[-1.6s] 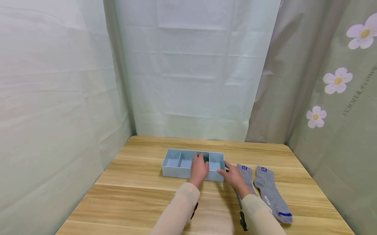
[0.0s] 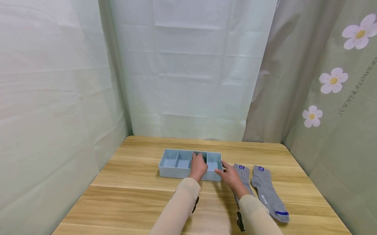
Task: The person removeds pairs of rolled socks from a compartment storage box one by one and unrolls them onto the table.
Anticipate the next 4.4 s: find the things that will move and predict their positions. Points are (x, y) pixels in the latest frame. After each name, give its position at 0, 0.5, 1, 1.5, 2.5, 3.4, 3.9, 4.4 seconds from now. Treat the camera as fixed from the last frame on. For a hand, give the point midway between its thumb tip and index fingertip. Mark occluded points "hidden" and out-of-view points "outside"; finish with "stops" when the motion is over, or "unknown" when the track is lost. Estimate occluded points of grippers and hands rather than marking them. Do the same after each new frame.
pair of dark green socks: (204, 157) (204, 158) (203, 159) (203, 161) (203, 157) (208, 165) (209, 163) (216, 150)

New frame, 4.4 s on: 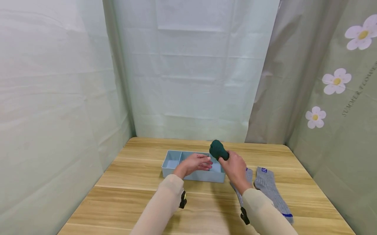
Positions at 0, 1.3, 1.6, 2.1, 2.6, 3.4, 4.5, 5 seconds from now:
pair of dark green socks: (219, 151) (210, 163) (210, 163) (203, 165) (199, 167) (191, 184) (188, 193) (187, 194)
left hand: (204, 158) (205, 162) (202, 161) (194, 163) (190, 168) (182, 189) (173, 191) (172, 189)
right hand: (216, 156) (206, 158) (207, 161) (203, 163) (207, 165) (197, 176) (187, 206) (187, 207)

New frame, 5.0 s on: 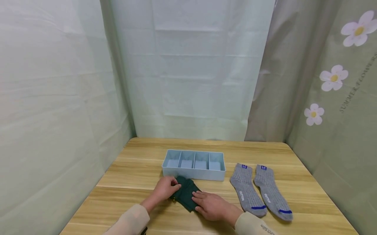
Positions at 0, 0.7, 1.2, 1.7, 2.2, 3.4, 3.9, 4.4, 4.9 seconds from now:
pair of dark green socks: (187, 193) (184, 192) (183, 192) (180, 191) (179, 190) (176, 190) stops
left hand: (172, 188) (165, 185) (166, 185) (157, 185) (155, 186) (152, 180) (153, 188) stops

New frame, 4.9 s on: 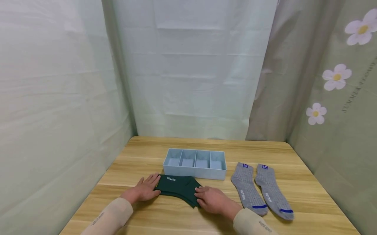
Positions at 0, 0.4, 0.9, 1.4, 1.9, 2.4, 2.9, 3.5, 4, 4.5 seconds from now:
pair of dark green socks: (178, 187) (178, 187) (178, 187) (172, 188) (164, 189) (163, 188) (165, 187) (175, 191) (176, 190) (162, 188)
left hand: (153, 185) (154, 185) (154, 184) (148, 181) (141, 174) (147, 175) (143, 178) (149, 190) (161, 192) (150, 188)
right hand: (190, 199) (189, 199) (190, 199) (181, 205) (167, 212) (160, 212) (170, 210) (186, 201) (181, 203) (175, 202)

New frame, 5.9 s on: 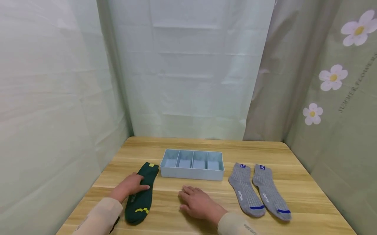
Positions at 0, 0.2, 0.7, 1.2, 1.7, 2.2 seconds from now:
pair of dark green socks: (141, 193) (149, 194) (148, 192) (148, 192) (146, 191) hidden
left hand: (139, 184) (144, 183) (136, 178) (132, 179) (126, 176) unknown
right hand: (173, 201) (167, 201) (149, 201) stops

